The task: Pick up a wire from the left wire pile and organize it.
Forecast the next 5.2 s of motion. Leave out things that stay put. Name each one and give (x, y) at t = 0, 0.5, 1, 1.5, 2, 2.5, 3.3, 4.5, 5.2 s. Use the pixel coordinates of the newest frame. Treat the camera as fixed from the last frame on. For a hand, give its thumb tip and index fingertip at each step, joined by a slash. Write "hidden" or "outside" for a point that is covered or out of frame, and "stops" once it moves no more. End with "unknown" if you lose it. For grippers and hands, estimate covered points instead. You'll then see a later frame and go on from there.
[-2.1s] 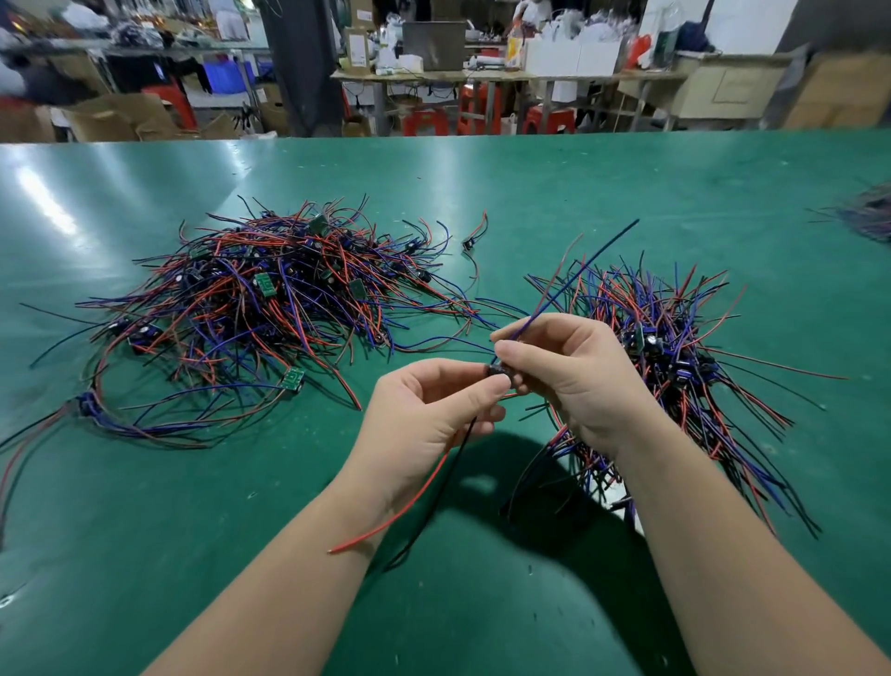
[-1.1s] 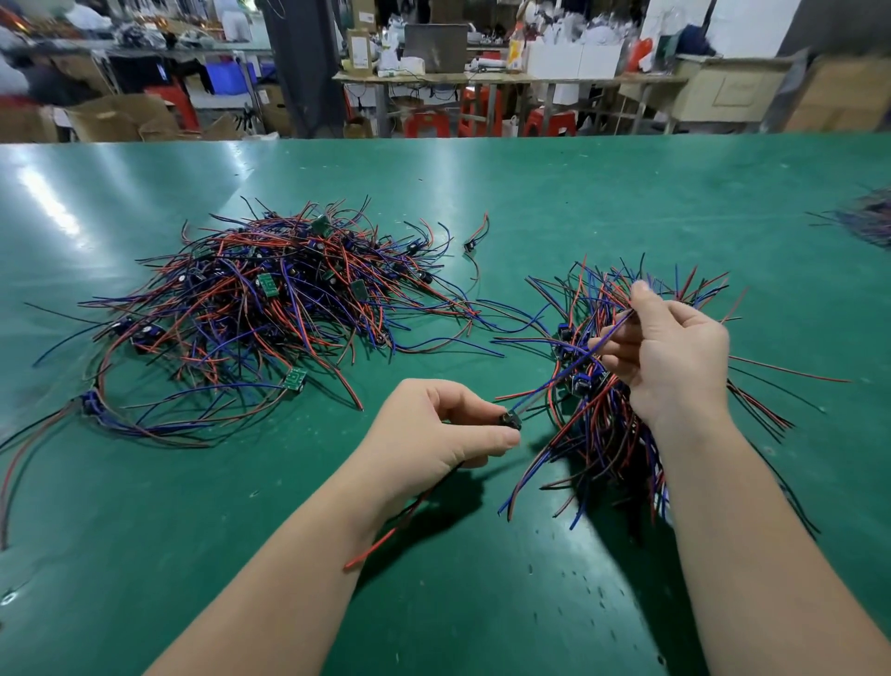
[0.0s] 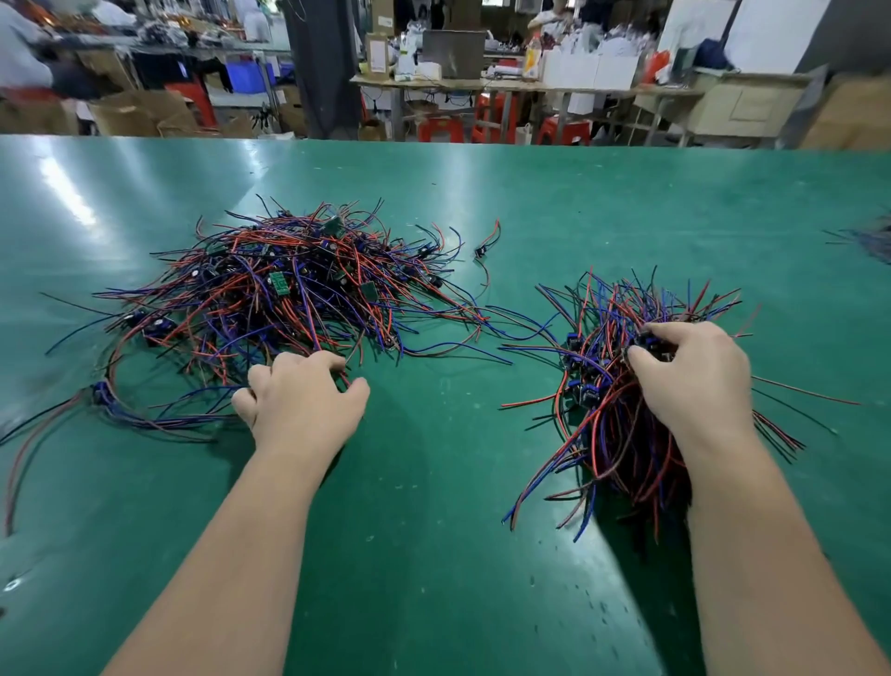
small circuit board with red, black and blue wires: (330, 363) (348, 353) (493, 373) (496, 358) (495, 355) (495, 356) (500, 366) (483, 375) (435, 325)
left hand: (357, 374)/(340, 359) (371, 326)/(384, 313) (503, 391)/(488, 304) (496, 368)/(470, 355) (462, 336)/(505, 390) (481, 362)/(522, 388) (511, 386)/(516, 379) (489, 371)/(488, 367) (437, 333)/(445, 334)
right hand: (636, 344)/(644, 324) (637, 321)/(659, 292) (491, 350)/(469, 349) (514, 346)/(504, 338) (519, 340)/(502, 326) (524, 334)/(513, 324) (516, 341)/(514, 322) (603, 321)/(580, 317) (474, 384)/(456, 334)

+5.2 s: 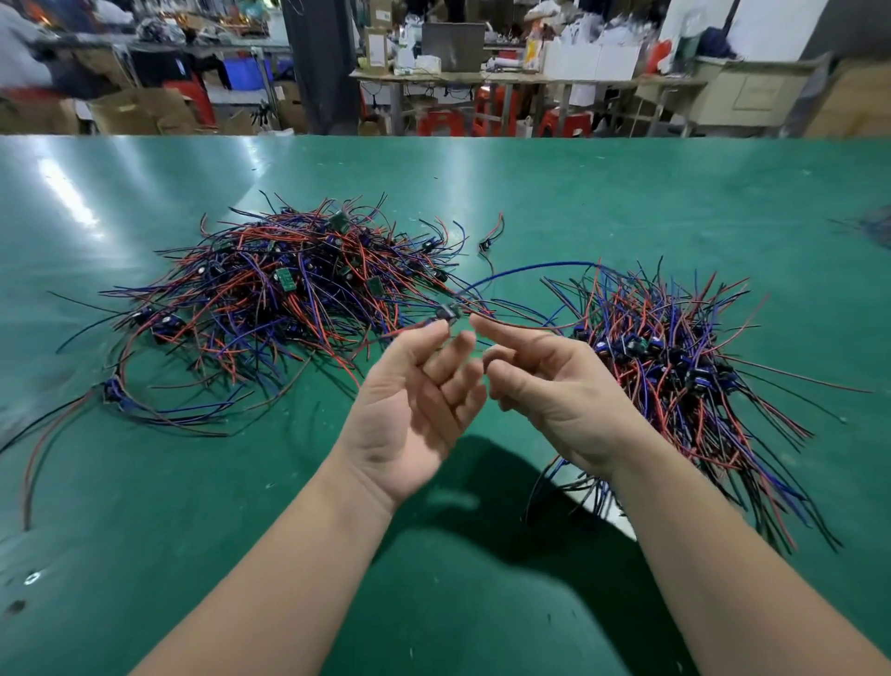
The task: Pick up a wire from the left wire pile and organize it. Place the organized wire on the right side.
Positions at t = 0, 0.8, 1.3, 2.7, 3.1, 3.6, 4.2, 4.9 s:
small circuit board with red, black and blue wires: (448, 315) (573, 369) (518, 390) (655, 344) (661, 346) hidden hidden hidden
small circuit board with red, black and blue wires: hidden hidden hidden hidden (385, 319) (500, 288) (531, 334) (517, 401)
left hand: (448, 324)/(456, 325) (525, 365)/(517, 376) (536, 408)/(522, 412) (372, 380)/(354, 352) (383, 330)/(399, 323) (515, 405)/(540, 392) (516, 353)/(522, 367) (519, 382)/(536, 402)
right hand: (485, 375)/(466, 326) (561, 319)/(542, 333) (498, 362)/(504, 379) (660, 346)/(651, 325) (662, 345)/(673, 303) (602, 293)/(548, 326) (522, 355)/(542, 328) (510, 340)/(485, 362)

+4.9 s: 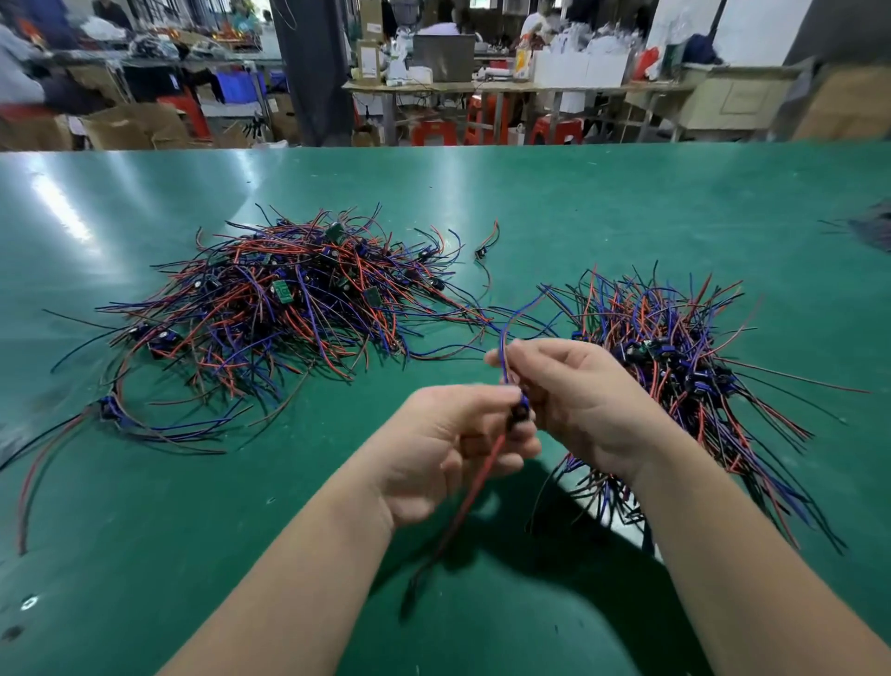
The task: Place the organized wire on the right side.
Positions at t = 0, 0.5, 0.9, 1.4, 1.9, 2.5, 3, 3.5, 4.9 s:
small circuit board with red, black and blue wires: (518, 411) (518, 449) (537, 493) (483, 354) (462, 342) (542, 371) (514, 418) (527, 453) (668, 331)
left hand: (520, 393)/(537, 412) (539, 434)/(531, 460) (564, 484)/(543, 499) (473, 350)/(499, 369) (462, 343)/(461, 344) (509, 380)/(529, 388) (539, 428)/(522, 451) (546, 467)/(523, 476) (371, 385)/(338, 364)
right hand: (509, 350)/(485, 372) (541, 337)/(542, 346) (607, 310)/(610, 335) (492, 398)/(495, 381) (469, 421)/(491, 374) (531, 325)/(522, 345) (547, 324)/(547, 334) (606, 316)/(590, 321) (642, 326)/(662, 297)

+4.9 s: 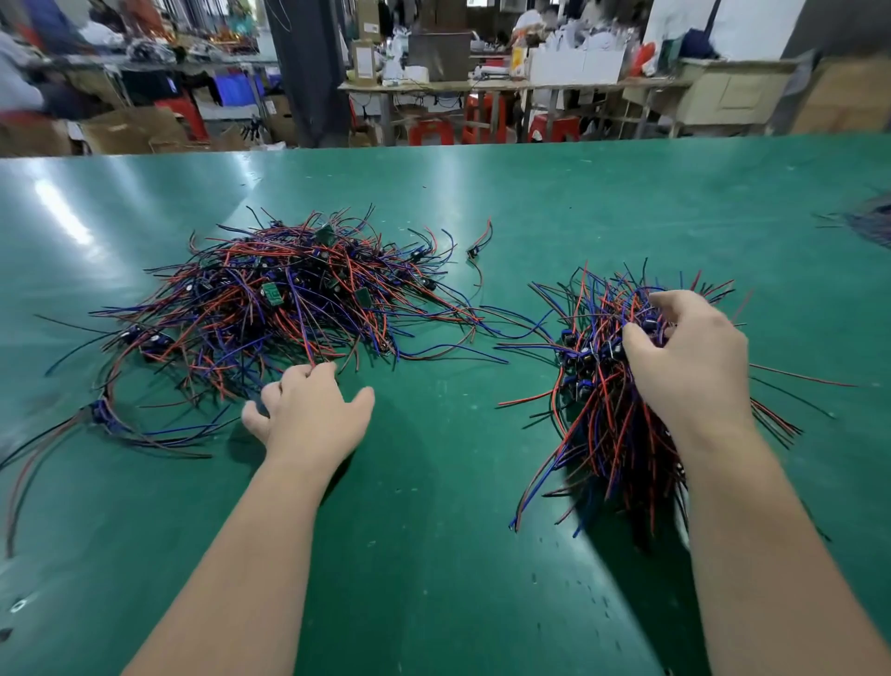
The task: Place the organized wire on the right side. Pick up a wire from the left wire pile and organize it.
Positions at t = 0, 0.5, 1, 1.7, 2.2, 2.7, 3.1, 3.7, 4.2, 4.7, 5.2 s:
small circuit board with red, black and blue wires: (271, 294) (295, 306) (467, 344) (471, 364) (487, 382) (489, 392) (504, 389) (489, 435) (505, 511) (465, 348) (527, 352)
left hand: (362, 385)/(330, 365) (424, 349)/(429, 341) (500, 409)/(504, 446) (464, 358)/(492, 362) (480, 373)/(479, 379) (499, 409)/(487, 401) (493, 401)/(505, 398) (504, 431)/(496, 432) (527, 492)/(554, 468) (449, 354)/(432, 359) (501, 433)/(528, 411)
right hand: (628, 323)/(649, 294) (521, 339)/(505, 335) (499, 373)/(500, 348) (482, 348)/(466, 360) (494, 363)/(472, 353) (480, 375)/(494, 348) (499, 368)/(477, 369) (506, 356)/(506, 364) (586, 299)/(572, 309) (471, 370)/(458, 357) (527, 327)/(506, 333)

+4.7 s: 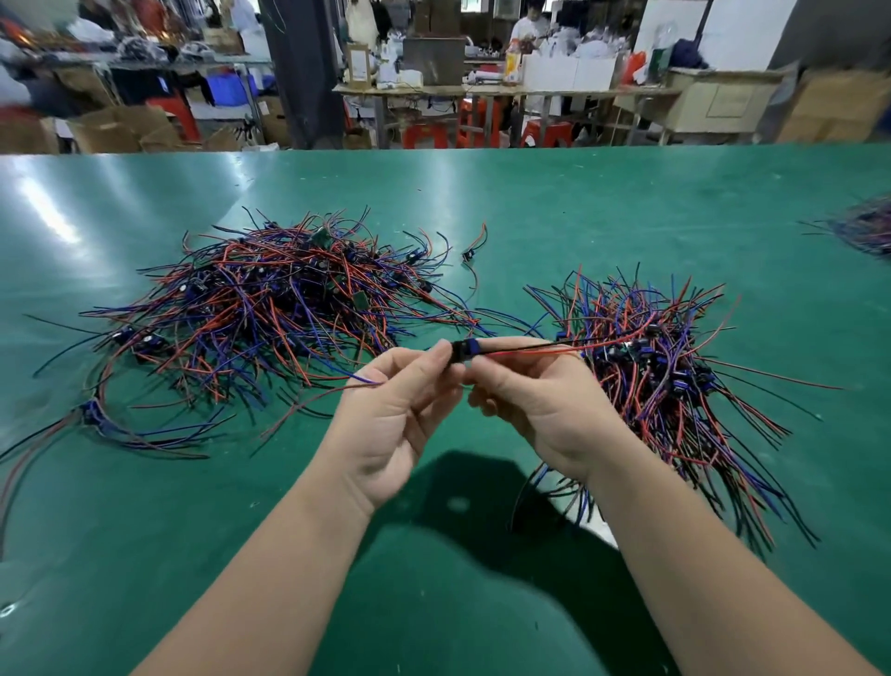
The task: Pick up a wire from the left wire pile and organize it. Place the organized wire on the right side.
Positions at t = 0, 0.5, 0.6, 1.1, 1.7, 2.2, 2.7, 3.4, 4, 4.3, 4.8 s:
small circuit board with red, black and blue wires: (464, 350) (525, 354) (512, 367) (529, 501) (469, 373) (638, 329) hidden hidden hidden hidden hidden
small circuit board with red, black and blue wires: (376, 384) (376, 384) (376, 384) (376, 384) (376, 384) (376, 384) (396, 355) (461, 343) (461, 349) (458, 377) (471, 377)
left hand: (447, 356)/(429, 361) (498, 435)/(524, 413) (498, 382)/(503, 390) (547, 514)/(525, 520) (458, 373)/(479, 394) (384, 391)/(375, 352) (420, 352)/(393, 352) (462, 350)/(469, 335) (475, 361)/(469, 332) (469, 386)/(444, 289) (494, 382)/(469, 351)
right hand: (468, 373)/(455, 359) (523, 330)/(503, 335) (513, 341)/(494, 346) (550, 325)/(544, 337) (465, 383)/(467, 364) (612, 324)/(607, 306) (509, 358)/(490, 344) (489, 335)/(476, 375) (466, 393)/(468, 366) (455, 366)/(455, 367) (478, 363)/(476, 367)

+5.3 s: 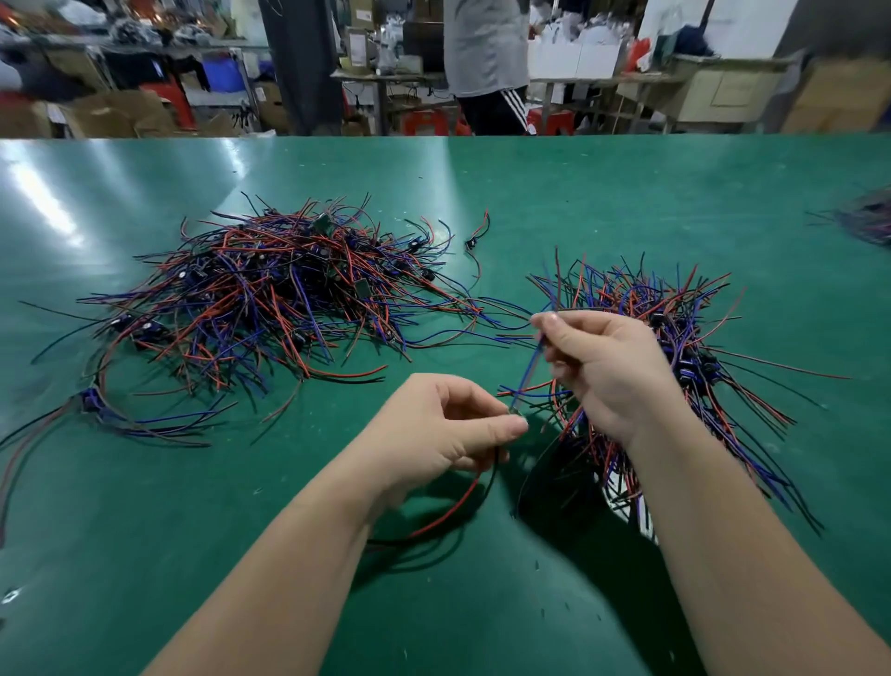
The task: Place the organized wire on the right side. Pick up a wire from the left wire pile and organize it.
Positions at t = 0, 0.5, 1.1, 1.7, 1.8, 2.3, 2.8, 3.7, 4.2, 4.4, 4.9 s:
small circuit board with red, black and blue wires: (507, 422) (532, 460) (474, 333) (532, 401) (506, 405) (520, 484) (482, 371) hidden hidden hidden hidden
small circuit board with red, black and blue wires: hidden hidden hidden hidden hidden hidden hidden (452, 339) (473, 322) (482, 311) (438, 320)
left hand: (526, 428)/(512, 425) (542, 452)/(559, 439) (496, 347)/(452, 356) (511, 343)/(501, 406) (543, 410)/(518, 441) (534, 500)/(524, 508) (474, 360)/(496, 387) (457, 345)/(470, 342) (566, 410)/(574, 392) (444, 332)/(472, 348) (433, 316)/(461, 315)
right hand: (538, 320)/(533, 326) (586, 297)/(577, 301) (494, 341)/(491, 336) (510, 378)/(520, 377) (493, 384)/(504, 395) (566, 305)/(556, 318) (461, 392)/(468, 362) (485, 403)/(472, 395) (489, 335)/(483, 334) (498, 330)/(493, 323) (505, 359)/(480, 355)

